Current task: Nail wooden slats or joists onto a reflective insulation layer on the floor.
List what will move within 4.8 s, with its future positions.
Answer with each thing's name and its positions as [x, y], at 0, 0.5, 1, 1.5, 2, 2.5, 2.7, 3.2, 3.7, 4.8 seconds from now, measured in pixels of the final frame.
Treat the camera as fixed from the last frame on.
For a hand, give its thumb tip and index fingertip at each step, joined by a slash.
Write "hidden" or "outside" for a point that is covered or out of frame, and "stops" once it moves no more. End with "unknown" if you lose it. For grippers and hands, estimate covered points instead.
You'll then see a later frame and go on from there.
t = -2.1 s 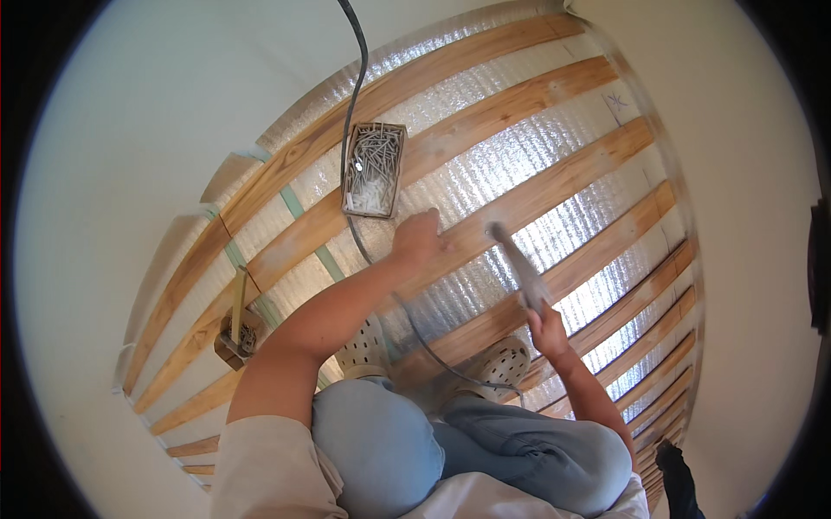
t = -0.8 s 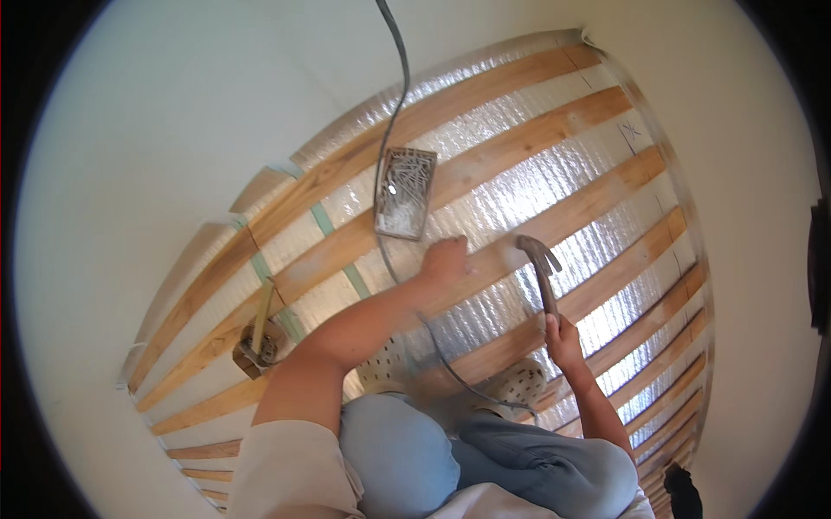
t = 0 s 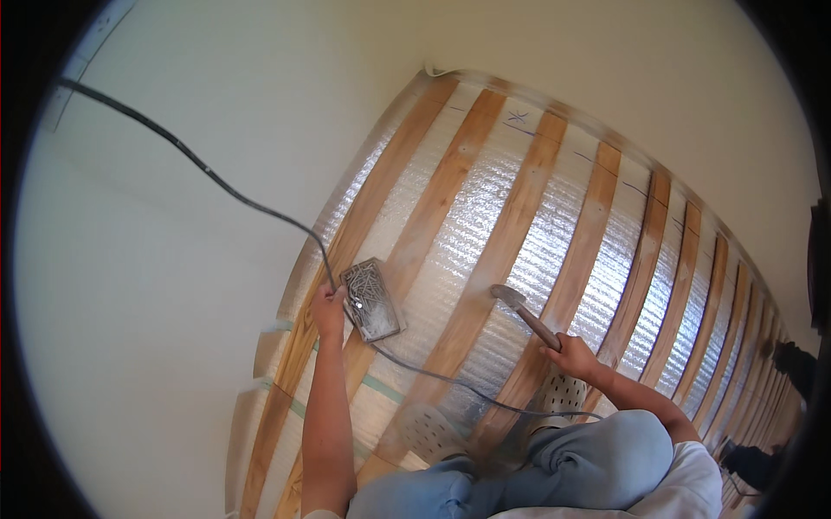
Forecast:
claw hammer with wooden handle: [528, 317] [536, 336] [546, 320] [547, 320] [579, 317] [571, 247] [549, 228] [495, 204] [495, 225] [517, 244]
black power cable: [340, 304] [335, 341] [416, 262] [374, 215] stops
white plastic wall plug: hidden hidden hidden hidden hidden hidden hidden hidden [369, 265] [455, 153]
left hand: [342, 289]/[335, 292] [337, 328]/[336, 335] [404, 258]/[405, 263] [395, 289]/[389, 285] [347, 305]/[343, 304] [370, 320]/[370, 318] [371, 322]/[370, 320] [364, 314]/[362, 309] [362, 261]/[363, 257] [454, 149]/[453, 150]
right hand: [544, 349]/[558, 350] [550, 376]/[559, 376] [558, 367]/[564, 366] [556, 364]/[564, 365] [590, 357]/[596, 359] [588, 287]/[592, 290] [571, 269]/[577, 274] [523, 233]/[533, 240] [518, 254]/[528, 260] [538, 272]/[544, 281]

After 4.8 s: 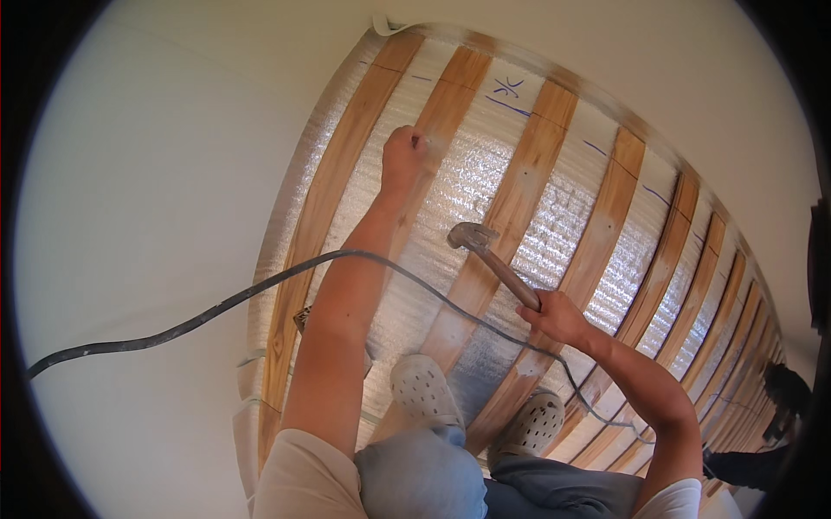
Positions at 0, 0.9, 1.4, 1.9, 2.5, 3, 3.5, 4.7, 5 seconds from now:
claw hammer with wooden handle: [500, 267] [472, 168] [459, 158] [495, 192] [497, 202] [503, 206] [500, 215] [499, 218] [480, 169]
steel nail: hidden hidden hidden hidden hidden [307, 324] [385, 158] [416, 124] [421, 121]
left hand: [419, 138]/[419, 138] [413, 198]/[410, 189] [409, 203]/[408, 189] [325, 312]/[322, 305] [340, 336]/[336, 330] [313, 329]/[313, 324] [394, 162]/[395, 161] [431, 136]/[421, 121] [440, 138]/[422, 115]
right hand: [522, 309]/[530, 312] [492, 209]/[510, 224] [481, 188]/[498, 213] [512, 222]/[520, 242] [517, 228]/[528, 250] [521, 237]/[534, 256] [518, 246]/[529, 265] [518, 253]/[531, 269] [497, 216]/[509, 237]

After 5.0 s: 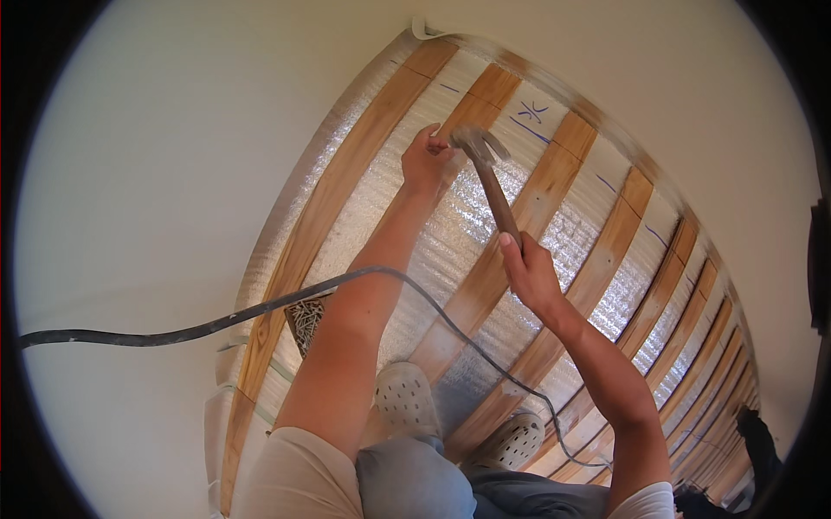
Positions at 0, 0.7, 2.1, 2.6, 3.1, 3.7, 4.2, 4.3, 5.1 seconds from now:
claw hammer with wooden handle: [492, 189] [481, 182] [466, 152] [551, 150] [491, 177] [483, 159] [495, 218] [510, 241] [561, 310]
left hand: [454, 152]/[440, 126] [413, 223]/[420, 205] [406, 222]/[413, 200] [407, 229]/[417, 205] [419, 223]/[427, 199] [412, 215]/[417, 193] [413, 219]/[423, 201] [399, 226]/[410, 208] [340, 319]/[292, 282]
right hand: [504, 237]/[511, 259] [502, 217]/[508, 221] [490, 204]/[499, 220] [518, 227]/[512, 224] [509, 212]/[525, 226] [498, 204]/[507, 223] [509, 256]/[522, 278] [521, 290]/[532, 301] [564, 346]/[570, 346]

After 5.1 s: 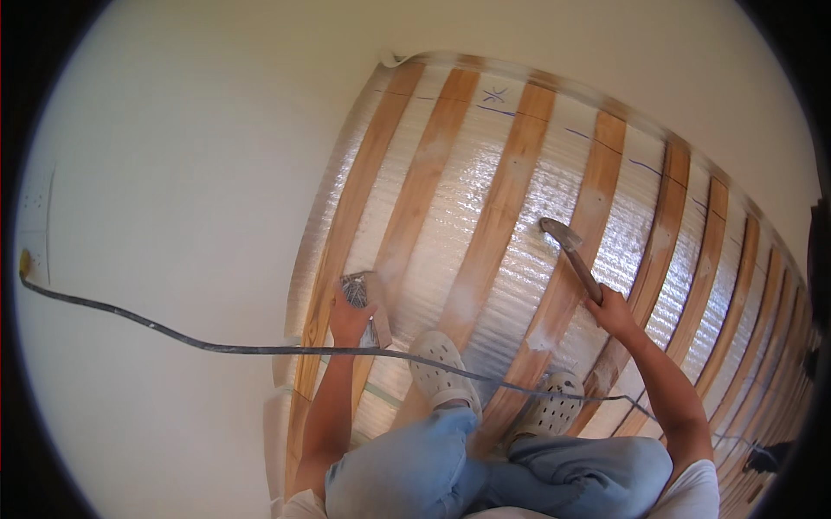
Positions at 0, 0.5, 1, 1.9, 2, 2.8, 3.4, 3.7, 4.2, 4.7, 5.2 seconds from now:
claw hammer with wooden handle: [578, 263] [578, 262] [579, 259] [572, 265] [573, 266] [571, 261] [543, 174] [547, 183] [540, 180] [561, 216] [556, 233]
rectangular box of nails: [365, 310] [445, 223] stops
steel nail: hidden hidden hidden hidden hidden hidden hidden hidden hidden [452, 235] [507, 163]
left hand: [377, 302]/[334, 276] [456, 219]/[431, 180] [429, 248]/[428, 242] [505, 162]/[503, 161] [506, 162]/[503, 161] [509, 163]/[510, 163] [504, 218]/[507, 203] [507, 218]/[508, 203] [505, 215]/[505, 201] [439, 209]/[437, 206] [504, 163]/[502, 161]
right hand: [588, 299]/[596, 299] [587, 298]/[594, 298] [589, 298]/[594, 296] [586, 306]/[592, 300] [586, 306]/[592, 300] [581, 300]/[589, 300] [560, 208]/[571, 227] [562, 211]/[570, 226] [556, 210]/[569, 230] [573, 248]/[580, 265] [568, 265]/[576, 280]

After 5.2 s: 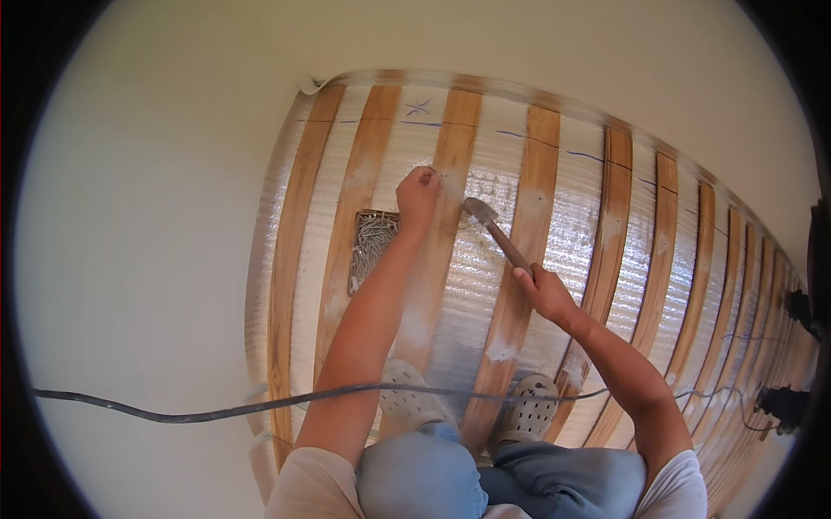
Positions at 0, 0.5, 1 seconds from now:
claw hammer with wooden handle: [501, 240] [505, 240] [485, 192]
right hand: [519, 271]/[531, 284] [523, 273]/[536, 287] [508, 228]/[517, 245]

